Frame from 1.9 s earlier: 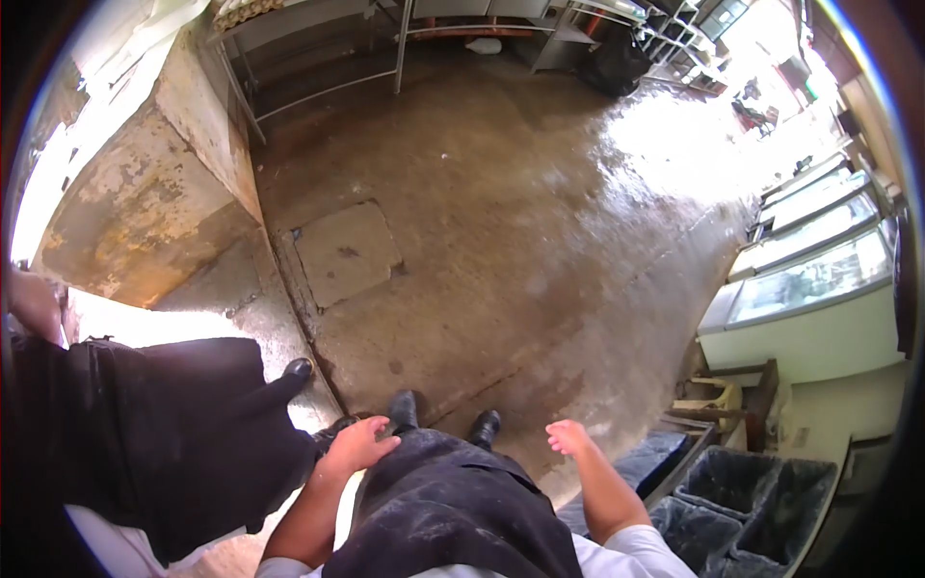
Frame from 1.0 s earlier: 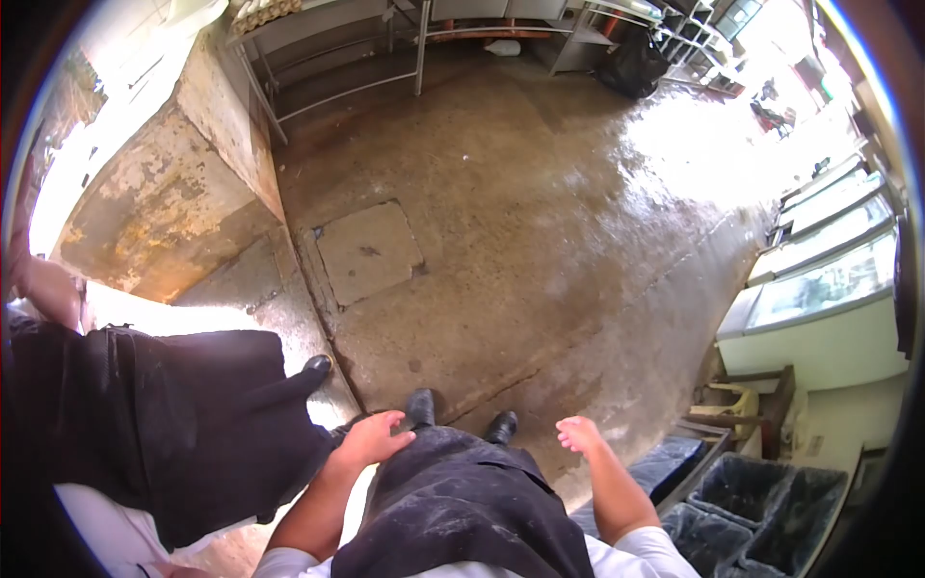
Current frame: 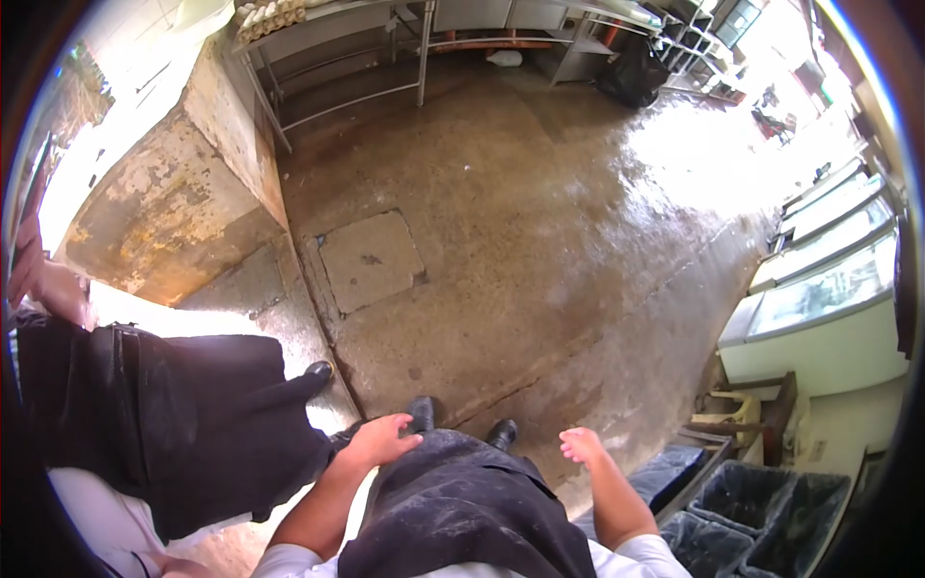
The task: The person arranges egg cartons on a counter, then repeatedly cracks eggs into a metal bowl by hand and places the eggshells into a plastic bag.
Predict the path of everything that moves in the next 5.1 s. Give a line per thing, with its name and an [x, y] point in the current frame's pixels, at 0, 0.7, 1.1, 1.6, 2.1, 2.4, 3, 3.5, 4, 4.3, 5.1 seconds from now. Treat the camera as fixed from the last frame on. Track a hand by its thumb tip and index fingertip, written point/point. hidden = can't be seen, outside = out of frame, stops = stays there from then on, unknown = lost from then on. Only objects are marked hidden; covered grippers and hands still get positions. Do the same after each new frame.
white egg: hidden hidden hidden hidden hidden hidden outside outside [288, 4] [288, 8] outside
white egg: hidden hidden hidden hidden hidden hidden [279, 3] [279, 3] hidden hidden outside
left hand: [420, 438]/[406, 416] [430, 422]/[415, 401] [489, 388]/[467, 368] [475, 309]/[453, 300] [437, 140]/[423, 140] [415, 104]/[400, 112] [349, 23]/[343, 29] outside [277, 9]/[279, 6] [274, 5]/[274, 2] outside
right hand: [559, 431]/[559, 436] [567, 426]/[566, 428] [605, 383]/[603, 389] [585, 317]/[583, 324] [565, 240]/[564, 241] [534, 145]/[539, 152] [413, 37]/[415, 44] outside [285, 4]/[282, 4] [289, 6]/[286, 6] outside

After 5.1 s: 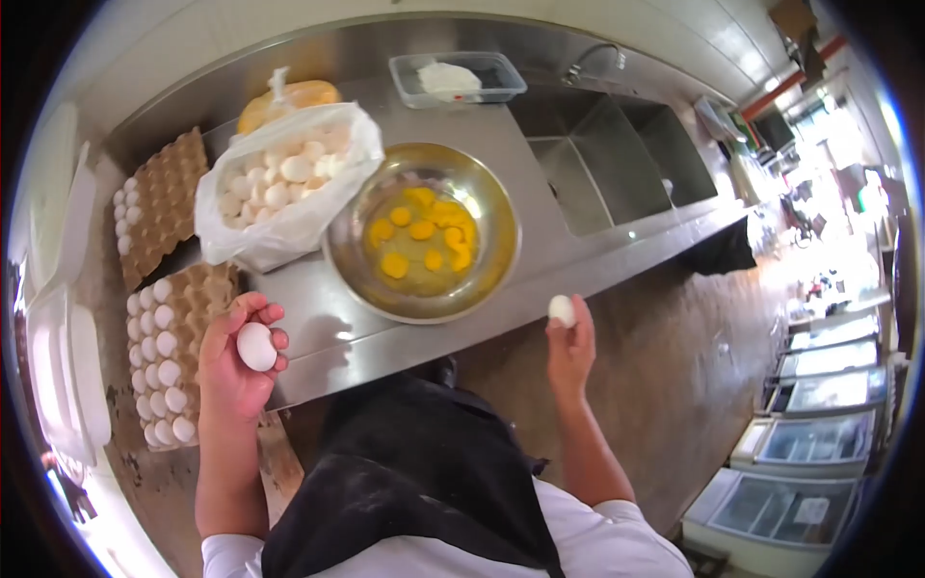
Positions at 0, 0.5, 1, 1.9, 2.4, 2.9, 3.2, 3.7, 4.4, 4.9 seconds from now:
white egg: [561, 311] [558, 306] [490, 253] [482, 198] hidden hidden hidden hidden hidden hidden
white egg: [256, 347] [363, 323] hidden hidden hidden [383, 315] [541, 306] [552, 305] [476, 243] [452, 223]
left hand: [238, 308]/[255, 298] [367, 286]/[382, 266] [490, 260]/[479, 234] [418, 225]/[407, 206] [290, 183]/[261, 174] [341, 257]/[384, 258] [411, 286]/[421, 273] [430, 288]/[433, 273] [476, 254]/[469, 226] [442, 231]/[437, 212]
right hand: [559, 315]/[569, 296] [552, 313]/[570, 292] [508, 233]/[475, 243] [475, 199]/[480, 181] [335, 150]/[341, 142] [384, 336]/[373, 284] [534, 310]/[538, 288] [541, 313]/[556, 288] [493, 222]/[465, 235] [465, 209]/[452, 218]

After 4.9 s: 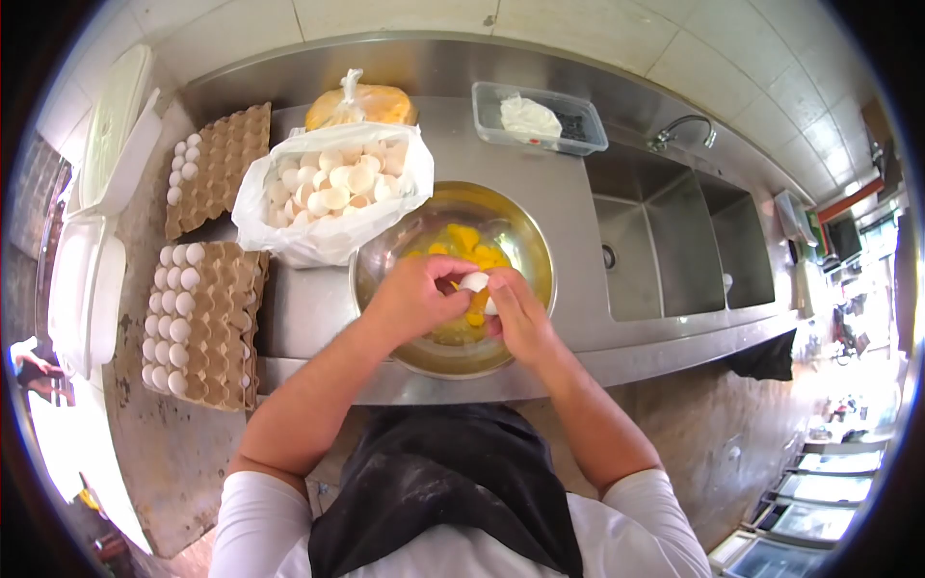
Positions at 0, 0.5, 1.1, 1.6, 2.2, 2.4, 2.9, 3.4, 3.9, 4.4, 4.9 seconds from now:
white egg: [178, 383] [178, 383] [178, 383] [177, 384] [182, 385] [174, 369] [543, 356] [554, 391] [504, 344] [485, 315] [475, 306]
white egg: [160, 377] [160, 377] [161, 378] [161, 379] [122, 361] [127, 369] [230, 350] [368, 358] [460, 338] [452, 317] [432, 312]
left hand: [467, 293]/[469, 269] [348, 234]/[340, 209] [160, 286]/[155, 264] [154, 393]/[153, 368] [124, 370]/[114, 358] [126, 380]/[118, 361] [206, 313]/[229, 307] [387, 325]/[403, 320] [492, 359]/[500, 322] [475, 326]/[480, 297] [462, 325]/[458, 273]
right hand: [497, 276]/[484, 279] [489, 270]/[483, 272] [296, 229]/[310, 197] [171, 390]/[162, 372] [170, 385]/[166, 372] [158, 367]/[161, 356] [527, 368]/[533, 341] [549, 401]/[570, 382] [535, 332]/[497, 320] [512, 300]/[487, 303] [480, 291]/[463, 291]

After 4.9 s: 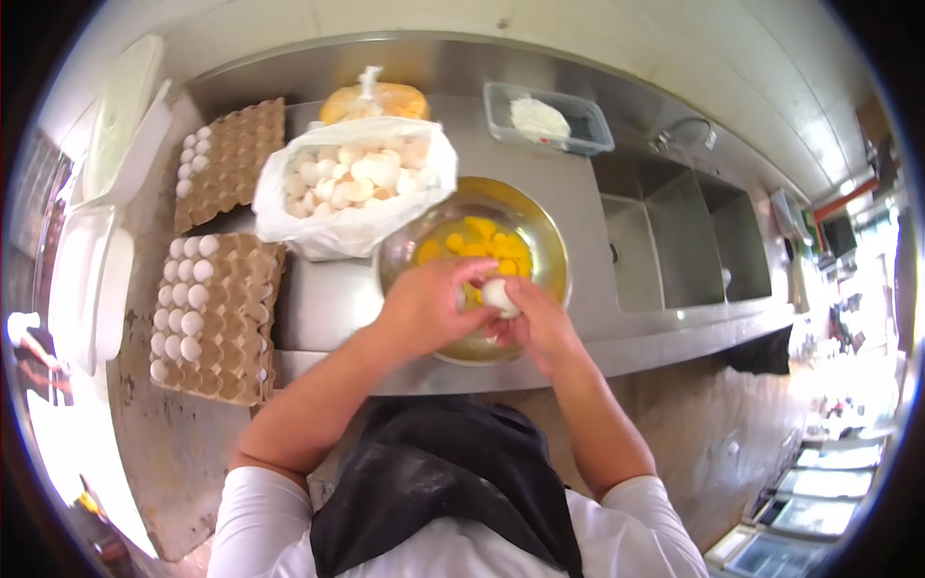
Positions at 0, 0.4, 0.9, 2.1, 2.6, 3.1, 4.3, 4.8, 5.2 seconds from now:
white egg: [499, 295] [339, 185] hidden hidden hidden hidden hidden hidden hidden
white egg: [460, 299] [341, 351] [348, 330] [527, 337] [507, 302] [502, 284] hidden hidden hidden
white egg: [173, 345] [173, 345] [173, 345] [173, 345] [173, 345] [173, 345] [173, 349] [147, 345] [153, 397]
left hand: [491, 311]/[487, 261] [369, 329]/[364, 296] [299, 280]/[356, 277] [517, 352]/[528, 315] [501, 315]/[502, 288] [491, 300]/[497, 260] [161, 364]/[158, 338] [146, 357]/[131, 342] [149, 410]/[134, 395]
right hand: [506, 279]/[488, 280] [340, 181]/[347, 182] [349, 355]/[349, 303] [558, 325]/[522, 317] [531, 285]/[504, 295] [514, 271]/[510, 268] [181, 359]/[179, 342] [185, 368]/[177, 348] [170, 355]/[170, 337]

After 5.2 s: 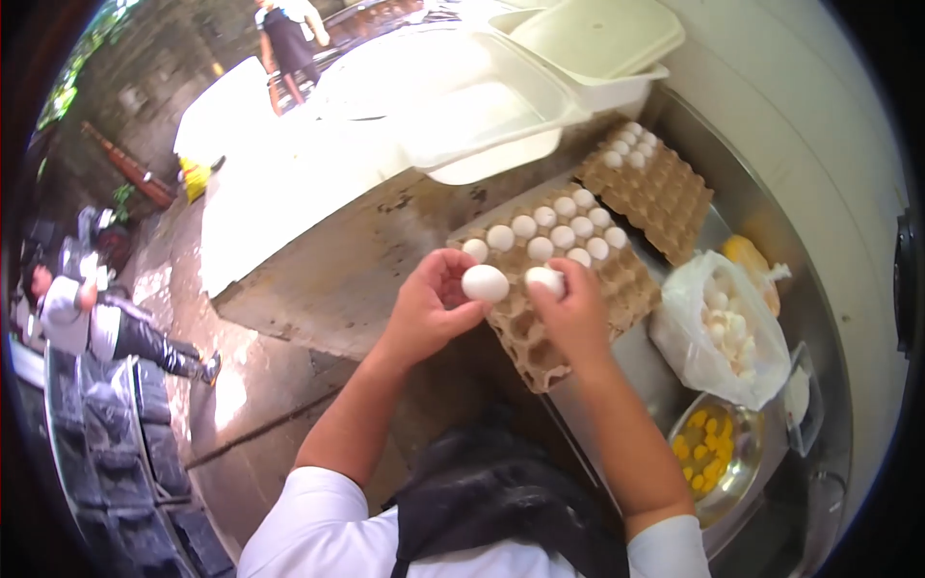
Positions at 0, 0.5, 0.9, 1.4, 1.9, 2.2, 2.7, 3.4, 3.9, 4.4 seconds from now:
white egg: [543, 283] [687, 436] [678, 574] [664, 563] [720, 525] [725, 506] [748, 494] [776, 364] hidden hidden
white egg: [484, 283] [597, 378] [672, 446] [699, 496] [721, 507] [724, 491] [742, 472] [720, 464] [702, 457] [691, 547]
left hand: [487, 299]/[474, 261] [583, 389]/[603, 349] [685, 429]/[695, 425] [712, 486]/[719, 479] [705, 526]/[727, 510] [713, 507]/[729, 492] [732, 484]/[747, 469] [735, 331]/[737, 298] [721, 419]/[716, 431] [713, 455]/[703, 454]
right hand: [542, 283]/[554, 270] [707, 432]/[682, 415] [676, 573]/[689, 572] [654, 560]/[672, 563] [726, 527]/[720, 506] [731, 507]/[720, 490] [746, 492]/[746, 489] [770, 358]/[764, 348] [685, 461]/[712, 439] [680, 544]/[699, 542]

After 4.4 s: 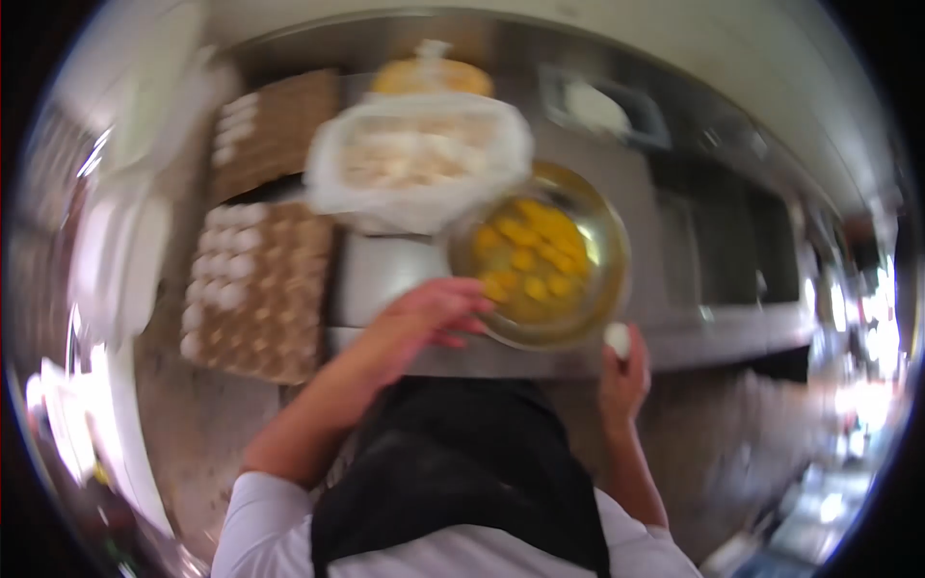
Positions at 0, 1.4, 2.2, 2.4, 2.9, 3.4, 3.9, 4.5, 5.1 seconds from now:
white egg: [617, 341] [575, 306] [529, 278] [442, 197] hidden hidden hidden hidden hidden
white egg: [231, 295] [231, 295] [231, 295] [231, 295] [231, 295] [231, 293] [473, 312] [620, 367] [597, 333]
white egg: [214, 292] [214, 292] [214, 292] [214, 292] [216, 293] [214, 292] [295, 303] [364, 305] [517, 321]
left hand: [457, 292]/[478, 285] [569, 314]/[575, 285] [518, 293]/[524, 239] [427, 273]/[404, 206] [201, 316]/[199, 286] [199, 306]/[191, 281] [252, 296]/[266, 271] [374, 263]/[390, 253] [561, 341]/[566, 300]
right hand: [607, 345]/[628, 323] [600, 291]/[568, 291] [540, 262]/[519, 256] [445, 184]/[434, 178] [245, 273]/[249, 248] [227, 302]/[225, 275] [486, 292]/[456, 284] [608, 374]/[631, 356] [623, 332]/[595, 317]

